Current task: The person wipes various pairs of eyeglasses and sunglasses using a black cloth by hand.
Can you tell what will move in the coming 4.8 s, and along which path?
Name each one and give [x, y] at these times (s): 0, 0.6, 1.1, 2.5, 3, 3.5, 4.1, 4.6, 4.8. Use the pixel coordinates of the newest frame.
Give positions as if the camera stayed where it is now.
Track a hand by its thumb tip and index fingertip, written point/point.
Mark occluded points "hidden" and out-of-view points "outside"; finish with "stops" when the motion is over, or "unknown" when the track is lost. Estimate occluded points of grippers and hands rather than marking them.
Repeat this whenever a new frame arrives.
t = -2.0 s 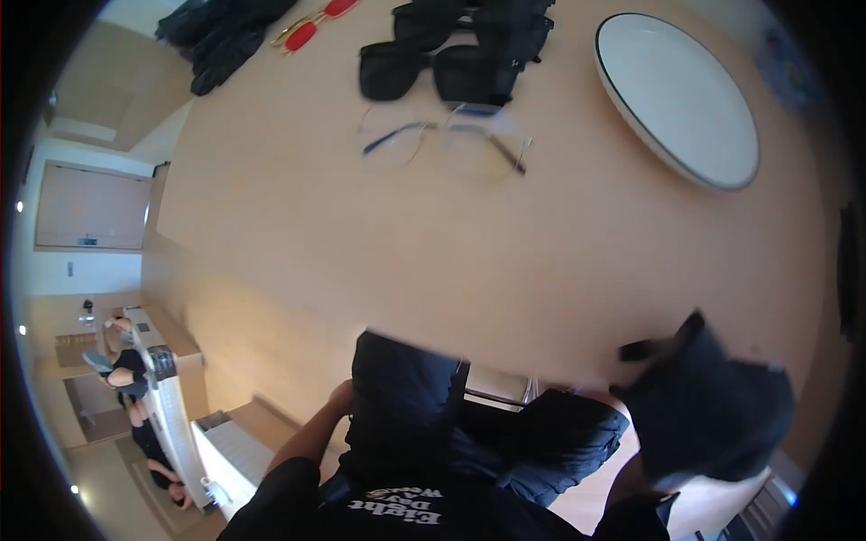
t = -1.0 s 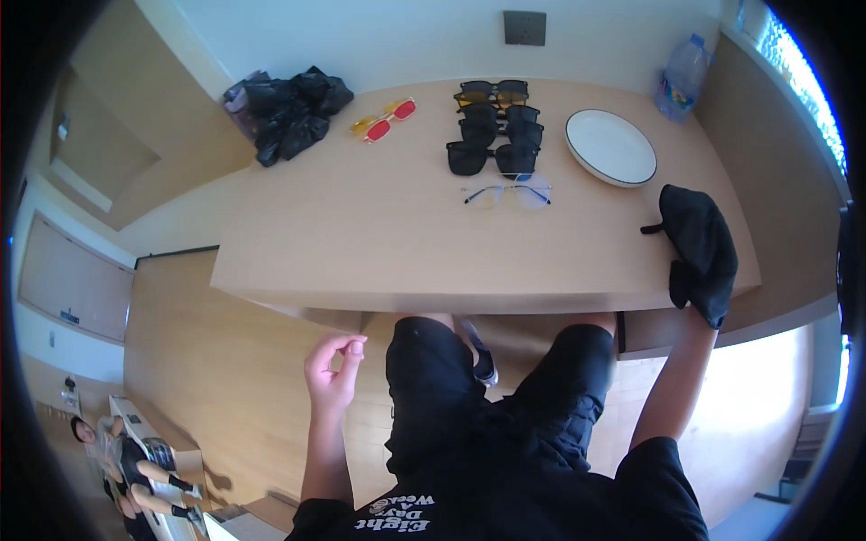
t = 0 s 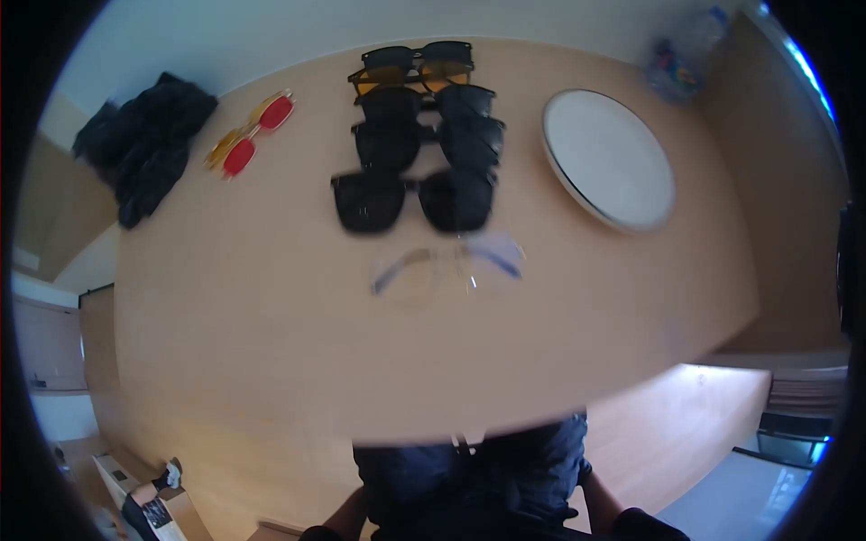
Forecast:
black cleaning cloth: hidden hidden [673, 461] [678, 112] [627, 120] [507, 219] [494, 211] [509, 175] [507, 198]
clear wire-frame eyeglasses: [448, 262] [448, 262] [448, 262] [461, 283] [400, 180] [344, 164] [340, 166] [275, 166] [276, 167]
left hand: [403, 446]/[403, 446] [345, 436]/[345, 435] [284, 500]/[299, 484] [446, 299]/[473, 245] [397, 205]/[401, 124] [353, 181]/[316, 103] [361, 178]/[322, 147] [271, 146]/[274, 128] [292, 147]/[304, 122]
right hand: [550, 461]/[554, 450] [551, 439]/[552, 426] [652, 455]/[646, 418] [626, 106]/[637, 54] [561, 138]/[577, 78] [472, 287]/[412, 233] [442, 257]/[363, 134] [454, 258]/[412, 139] [467, 290]/[412, 186]

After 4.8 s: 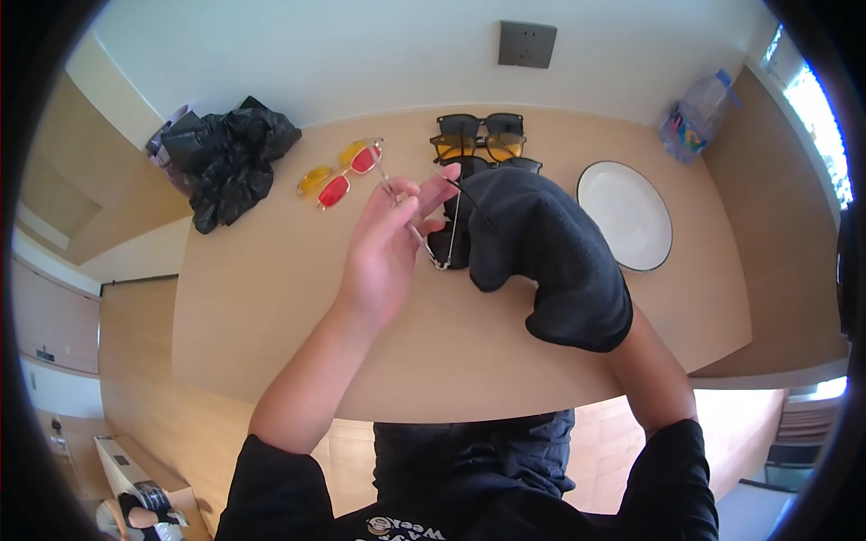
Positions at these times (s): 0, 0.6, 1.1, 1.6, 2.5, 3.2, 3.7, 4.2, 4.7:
black cleaning cloth: [555, 250] [575, 237] [578, 227] [587, 240] [594, 251] [608, 242] [597, 230] [581, 242] [556, 253]
clear wire-frame eyeglasses: [409, 214] [443, 226] [441, 226] [469, 262] [437, 258] [443, 249] [508, 280] [514, 291] [446, 218]
left hand: [407, 197]/[416, 180] [455, 225]/[466, 200] [450, 219]/[466, 210] [487, 267]/[500, 220] [414, 257]/[473, 207] [382, 190]/[417, 158] [487, 284]/[493, 225] [466, 260]/[530, 290] [408, 230]/[435, 178]
right hand: [528, 304]/[501, 239] [538, 260]/[514, 196] [536, 224]/[529, 165] [553, 257]/[539, 234] [568, 264]/[542, 213] [583, 244]/[566, 205] [549, 238]/[551, 188] [517, 269]/[528, 195] [523, 259]/[511, 176]

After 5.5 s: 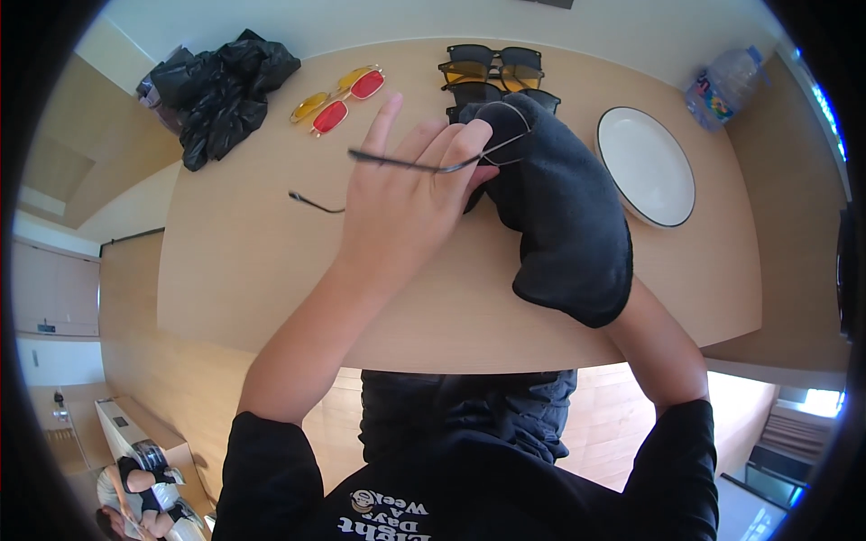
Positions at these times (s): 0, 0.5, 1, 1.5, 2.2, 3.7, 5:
black cleaning cloth: [564, 210] [621, 166] [596, 192] [578, 196] [573, 194] [547, 213] [556, 216]
clear wire-frame eyeglasses: [480, 151] [568, 131] [545, 180] [492, 170] [492, 179] [505, 215] [463, 141]
left hand: [486, 163]/[484, 130] [531, 331]/[562, 334] [492, 160]/[547, 173] [470, 154]/[517, 198] [477, 155]/[520, 213] [502, 196]/[535, 249] [421, 131]/[483, 191]
right hand: [513, 215]/[487, 129] [571, 143]/[576, 97] [531, 195]/[537, 145] [525, 237]/[512, 122] [500, 226]/[496, 131] [491, 258]/[477, 173] [505, 226]/[487, 168]

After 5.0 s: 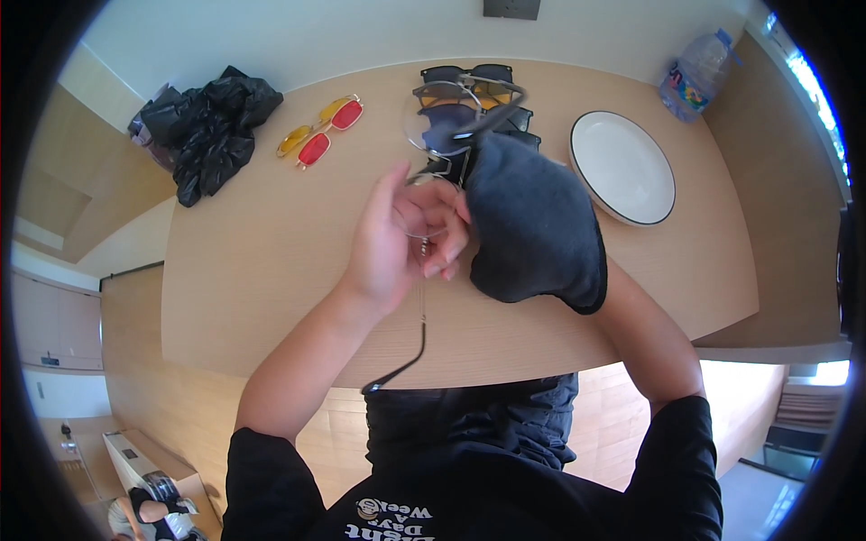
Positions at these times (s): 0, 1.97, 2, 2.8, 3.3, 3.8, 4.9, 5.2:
black cleaning cloth: [534, 227] [526, 226] [526, 225] [553, 213] [553, 204] [554, 202] [561, 200] [566, 194]
clear wire-frame eyeglasses: [437, 165] [360, 181] [353, 172] [475, 141] [476, 148] [472, 150] [437, 170] [444, 187]
left hand: [397, 159]/[459, 211] [268, 167]/[301, 156] [244, 182]/[275, 162] [448, 208]/[439, 206] [452, 208]/[439, 204] [429, 197]/[421, 195] [360, 129]/[381, 143] [378, 140]/[396, 154]
right hand: [486, 242]/[463, 188] [481, 260]/[453, 206] [480, 257]/[450, 202] [497, 217]/[506, 183] [504, 203]/[520, 179] [508, 209]/[525, 185] [518, 234]/[476, 166] [519, 243]/[474, 176]

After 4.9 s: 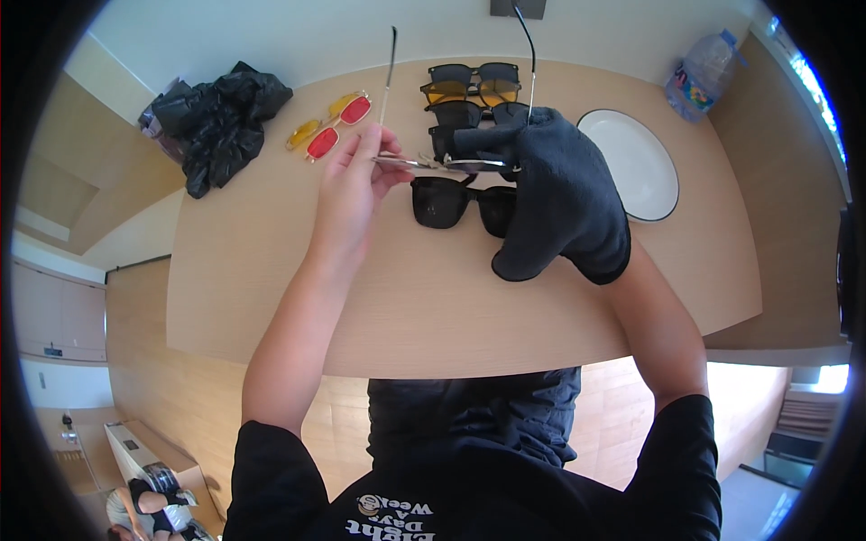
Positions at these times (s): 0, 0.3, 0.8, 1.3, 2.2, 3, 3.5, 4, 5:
black cleaning cloth: [563, 193] [567, 187] [584, 176] [598, 170] [587, 177] [534, 228] [559, 209] [587, 176] [533, 228]
clear wire-frame eyeglasses: [441, 164] [448, 180] [468, 181] [476, 194] [447, 175] [441, 157] [434, 167] [438, 182] [475, 131]
left hand: [366, 124]/[387, 137] [384, 135]/[402, 149] [392, 133]/[412, 151] [406, 139]/[423, 158] [386, 130]/[421, 120] [459, 182]/[483, 142] [459, 192]/[477, 172] [465, 208]/[476, 201] [462, 185]/[434, 120]
right hand: [521, 227]/[479, 160] [521, 235]/[476, 168] [517, 192]/[508, 145] [549, 133]/[559, 138] [525, 190]/[541, 141] [465, 260]/[451, 190] [503, 231]/[478, 167] [517, 195]/[524, 123] [469, 220]/[458, 185]

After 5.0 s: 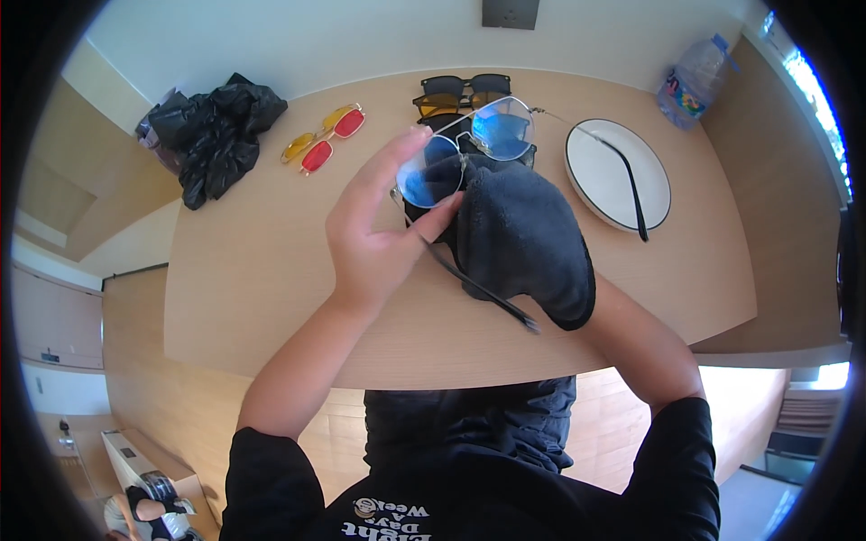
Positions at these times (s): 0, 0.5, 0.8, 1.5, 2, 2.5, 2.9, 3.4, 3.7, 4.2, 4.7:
black cleaning cloth: [524, 241] [525, 233] [529, 234] [530, 221] [526, 219] [524, 234] [527, 227] [532, 223] [552, 189] [524, 209] [547, 191]
clear wire-frame eyeglasses: [465, 146] [471, 165] [468, 177] [469, 185] [462, 183] [464, 182] [449, 172] [433, 153] [383, 123] [419, 153] [417, 145]
left hand: [453, 200]/[425, 136] [448, 201]/[461, 182] [454, 208]/[463, 173] [471, 226]/[465, 194] [463, 220]/[446, 174] [448, 213]/[469, 201] [453, 211]/[438, 174] [434, 188]/[409, 140] [355, 143]/[336, 106] [386, 150]/[394, 123] [376, 150]/[337, 97]
right hand: [461, 234]/[449, 200] [485, 208]/[465, 173] [484, 209]/[467, 193] [478, 200]/[468, 182] [491, 211]/[486, 196] [464, 252]/[454, 214] [476, 226]/[469, 197] [481, 228]/[488, 188] [485, 208]/[509, 120] [478, 184]/[468, 153] [477, 186]/[496, 112]

